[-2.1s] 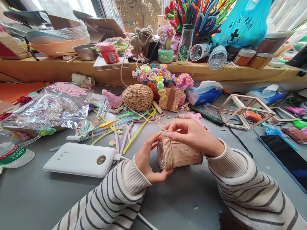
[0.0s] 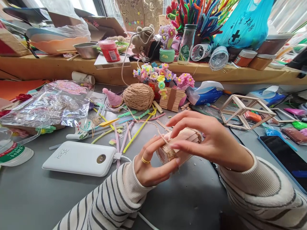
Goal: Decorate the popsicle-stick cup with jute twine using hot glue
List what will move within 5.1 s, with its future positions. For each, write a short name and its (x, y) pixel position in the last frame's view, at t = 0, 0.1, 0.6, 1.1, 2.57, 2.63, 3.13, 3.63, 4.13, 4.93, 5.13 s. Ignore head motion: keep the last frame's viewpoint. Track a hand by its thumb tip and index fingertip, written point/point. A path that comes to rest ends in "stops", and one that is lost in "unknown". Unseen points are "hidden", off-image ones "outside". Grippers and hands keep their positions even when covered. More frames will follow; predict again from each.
popsicle-stick cup: (178, 147) (178, 146) (170, 137) (168, 138) (131, 127) (131, 127) (139, 120) (156, 130) (176, 143) (176, 147) (176, 148)
jute twine strand: (163, 137) (159, 134) (146, 128) (146, 139) (161, 134) (160, 134) (162, 129) (159, 130) (157, 130) (165, 127) (165, 127)
left hand: (168, 162)/(177, 162) (167, 164)/(174, 155) (160, 160)/(151, 134) (158, 156)/(150, 131) (129, 128)/(150, 133) (130, 128)/(150, 132) (128, 126)/(151, 125) unknown
right hand: (172, 147)/(174, 142) (178, 132)/(181, 133) (177, 138)/(173, 114) (178, 137)/(173, 113) (167, 136)/(164, 134) (167, 136)/(167, 136) (166, 132)/(167, 134) (182, 117)/(182, 116) (174, 128)/(171, 126) (168, 134)/(170, 136) (167, 134)/(171, 137)

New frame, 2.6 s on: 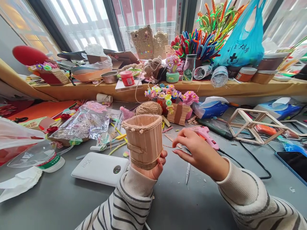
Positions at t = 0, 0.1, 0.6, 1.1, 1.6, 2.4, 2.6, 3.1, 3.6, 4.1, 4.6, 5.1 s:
popsicle-stick cup: (144, 141) (145, 140) (151, 134) (166, 144) (185, 156) (184, 160) (185, 161) (187, 162) (190, 164) (192, 166) (191, 169) (184, 158)
jute twine strand: (170, 147) (169, 147) (171, 143) (169, 143) (166, 143) (173, 141) (174, 141) (175, 141) (174, 141) (175, 145) (175, 146) (170, 156)
left hand: (143, 142)/(161, 146) (144, 141)/(161, 145) (142, 139)/(161, 139) unknown
right hand: (176, 149)/(173, 147) (176, 149)/(176, 150) (175, 145)/(176, 147) (189, 131)/(189, 130) (181, 142)/(179, 140) (177, 148)/(179, 149) (176, 147)/(179, 150) (179, 146)/(183, 150) (177, 148)/(179, 150) (177, 150)/(181, 153) (178, 152)/(181, 155) (193, 133)/(193, 136)

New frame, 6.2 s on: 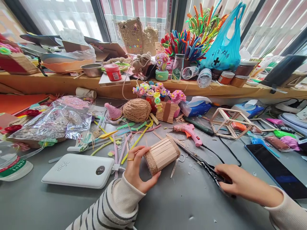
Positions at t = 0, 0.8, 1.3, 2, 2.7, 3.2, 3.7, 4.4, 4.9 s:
popsicle-stick cup: (162, 155) (170, 164) (169, 162) (170, 162) (170, 161) (170, 163) stops
large black-handled scissors: (204, 164) (221, 161) (217, 173) (212, 165) (205, 162) (202, 163) (202, 159) (192, 151) (194, 150)
jute twine strand: (149, 157) (158, 156) (159, 154) (160, 154) (159, 153) (160, 154) (160, 154) (159, 156) (160, 156)
left hand: (155, 169)/(149, 149) (152, 175)/(166, 171) (152, 174)/(166, 169) (154, 174)/(167, 172) (153, 173)/(165, 172) (153, 173)/(167, 171) (150, 174)/(168, 168) (149, 176)/(167, 170) (150, 176)/(167, 169)
right hand: (222, 183)/(225, 182) (247, 188)/(222, 170) (254, 216)/(229, 175) (247, 196)/(221, 163) (233, 185)/(213, 164) (222, 191)/(215, 171) (229, 184)/(213, 168) (217, 169)/(205, 160) (203, 162)/(212, 156)

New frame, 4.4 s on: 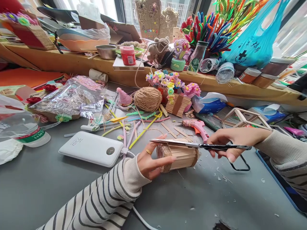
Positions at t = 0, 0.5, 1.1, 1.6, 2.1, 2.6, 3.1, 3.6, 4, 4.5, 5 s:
popsicle-stick cup: (178, 155) (178, 155) (178, 154) (177, 154) (177, 152) (172, 135) (178, 126) (176, 130) (173, 129) (176, 132) (176, 134)
large black-handled scissors: (204, 146) (204, 146) (202, 145) (203, 139) (187, 130) (189, 151) stops
jute twine strand: (167, 146) (168, 147) (168, 147) (168, 147) (162, 153) (159, 140) (167, 130) (166, 134) (164, 132) (169, 121) (176, 131)
left hand: (154, 163)/(174, 160) (156, 164)/(176, 159) (156, 164)/(174, 159) (157, 163)/(172, 157) (162, 167)/(164, 144) (165, 153)/(158, 129) (171, 142)/(166, 121) (170, 145)/(168, 123) (170, 144)/(159, 117) (168, 142)/(161, 122) (169, 148)/(164, 125)
right hand: (231, 167)/(214, 157) (214, 159)/(222, 154) (213, 157)/(219, 155) (206, 150)/(217, 149) (189, 138)/(192, 139) (194, 138)/(191, 129) (176, 143)/(174, 131) (172, 146)/(170, 133) (169, 148)/(169, 132) (183, 136)/(188, 118) (179, 135)/(177, 125)

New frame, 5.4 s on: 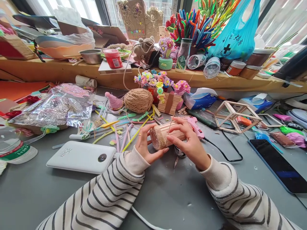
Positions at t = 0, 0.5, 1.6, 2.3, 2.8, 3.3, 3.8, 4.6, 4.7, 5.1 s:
popsicle-stick cup: (168, 135) (165, 130) (152, 121) (162, 127) (163, 130) (165, 131) (166, 133) stops
pink hot glue gun: (193, 124) (193, 124) (189, 122) (208, 102) (196, 116) (192, 121) (193, 120) stops
jute twine strand: (169, 129) (167, 142) (144, 132) (153, 137) (155, 139) (164, 143) (170, 140) stops
left hand: (165, 150)/(155, 126) (161, 147)/(151, 123) (154, 140)/(135, 121) (158, 146)/(148, 123) (161, 148)/(151, 126) (162, 150)/(153, 124) stops
right hand: (167, 137)/(168, 134) (171, 143)/(173, 144) (188, 126)/(194, 125) (203, 111)/(215, 107) (193, 124)/(206, 112) (190, 128)/(201, 117) (192, 129)/(201, 117) (194, 127)/(202, 116) stops

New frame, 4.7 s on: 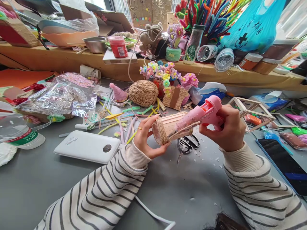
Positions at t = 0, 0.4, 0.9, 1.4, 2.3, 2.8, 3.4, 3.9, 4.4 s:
pink hot glue gun: (202, 114) (203, 114) (202, 113) (204, 112) (204, 111) (204, 111) stops
right hand: (202, 122)/(212, 111) (202, 122)/(212, 111) (200, 122)/(206, 110) (201, 121)/(205, 110) (202, 120)/(208, 113) (203, 119)/(208, 114) (204, 119)/(209, 114) (203, 118)/(213, 112) (205, 117)/(216, 117)

